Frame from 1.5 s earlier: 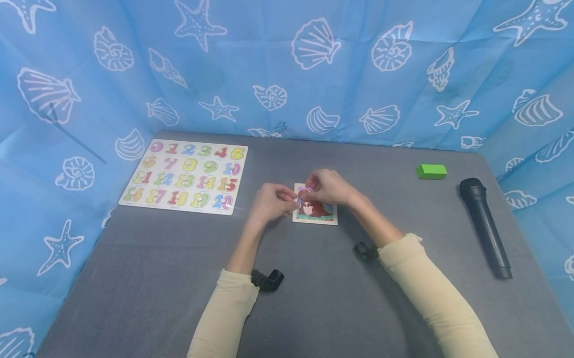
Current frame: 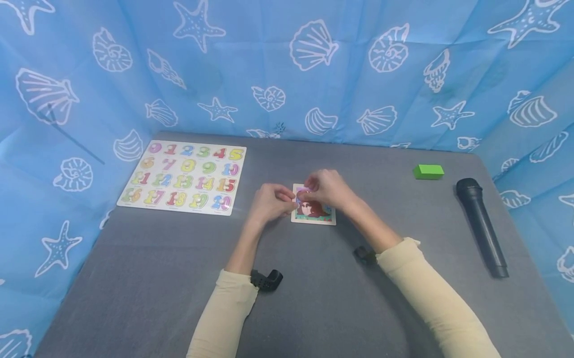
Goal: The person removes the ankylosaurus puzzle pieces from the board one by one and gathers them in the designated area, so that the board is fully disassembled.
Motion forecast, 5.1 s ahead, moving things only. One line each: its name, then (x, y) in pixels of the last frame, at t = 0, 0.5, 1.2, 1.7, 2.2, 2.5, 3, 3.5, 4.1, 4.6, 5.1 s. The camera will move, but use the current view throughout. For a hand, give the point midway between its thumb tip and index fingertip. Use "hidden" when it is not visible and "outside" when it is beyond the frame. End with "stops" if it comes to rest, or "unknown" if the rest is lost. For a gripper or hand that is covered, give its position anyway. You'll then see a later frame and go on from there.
pink and brown corner puzzle piece: (302, 192) (302, 192) (303, 191) (302, 189) (303, 189) (306, 188) (333, 182) (357, 181) stops
right hand: (308, 194) (309, 194) (310, 195) (309, 194) (307, 192) (311, 190) (338, 182) (361, 181) (365, 183) (363, 182) (357, 181)

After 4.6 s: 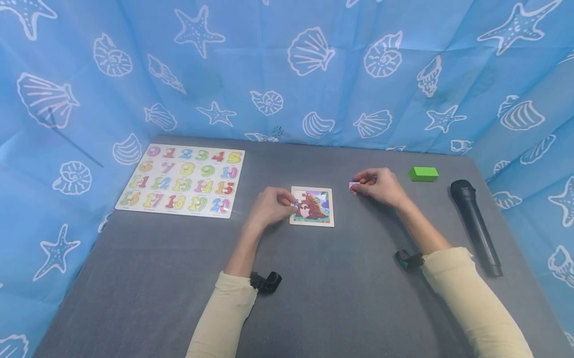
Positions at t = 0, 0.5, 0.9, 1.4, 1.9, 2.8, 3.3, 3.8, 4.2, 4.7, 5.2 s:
purple and brown edge puzzle piece: (313, 195) (313, 195) (313, 195) hidden hidden (312, 193) (315, 189) (344, 185) (367, 184) stops
right hand: (359, 184) (354, 183) (334, 186) (314, 192) (310, 197) (312, 196) (316, 192) (345, 187) (367, 186) (372, 188) (372, 189)

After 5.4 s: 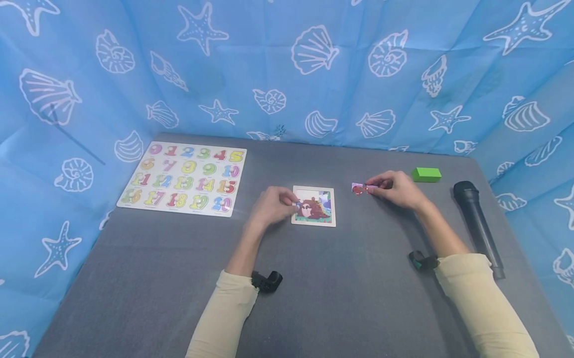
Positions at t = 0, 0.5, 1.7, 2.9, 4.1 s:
purple, white and green corner puzzle piece: (326, 196) (326, 196) (326, 196) (327, 193) (360, 185)
right hand: (374, 189) (376, 188) (332, 192) (326, 199) (362, 187)

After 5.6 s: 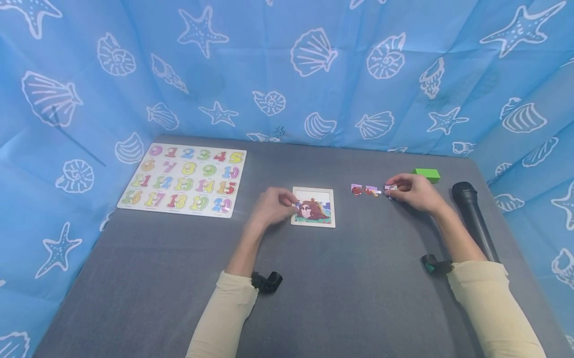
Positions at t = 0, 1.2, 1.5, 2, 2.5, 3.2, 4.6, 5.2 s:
blue puzzle piece with dinosaur head: (302, 206) (302, 206) (302, 206) (302, 206) (302, 206) (301, 205) (319, 203) (351, 202)
right hand: (393, 190) (378, 188) (362, 190) (329, 195) (305, 203) (304, 206) (324, 201) (357, 201)

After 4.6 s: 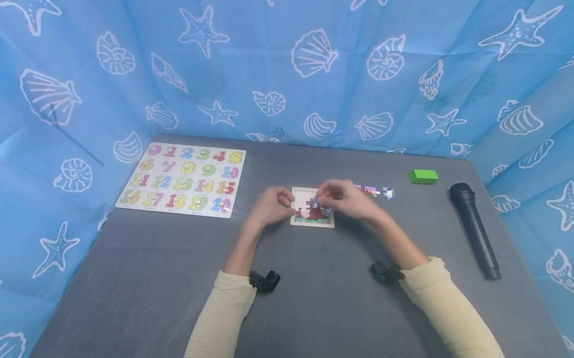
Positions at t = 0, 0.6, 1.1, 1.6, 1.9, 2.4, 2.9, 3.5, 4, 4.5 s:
blue puzzle piece with dinosaur head: (318, 203) (351, 202) (356, 203) (356, 204) (356, 204) hidden hidden hidden hidden hidden
right hand: (324, 201) (356, 201) (361, 202) (361, 202) (359, 202) (344, 204) (324, 202) (317, 206) stops

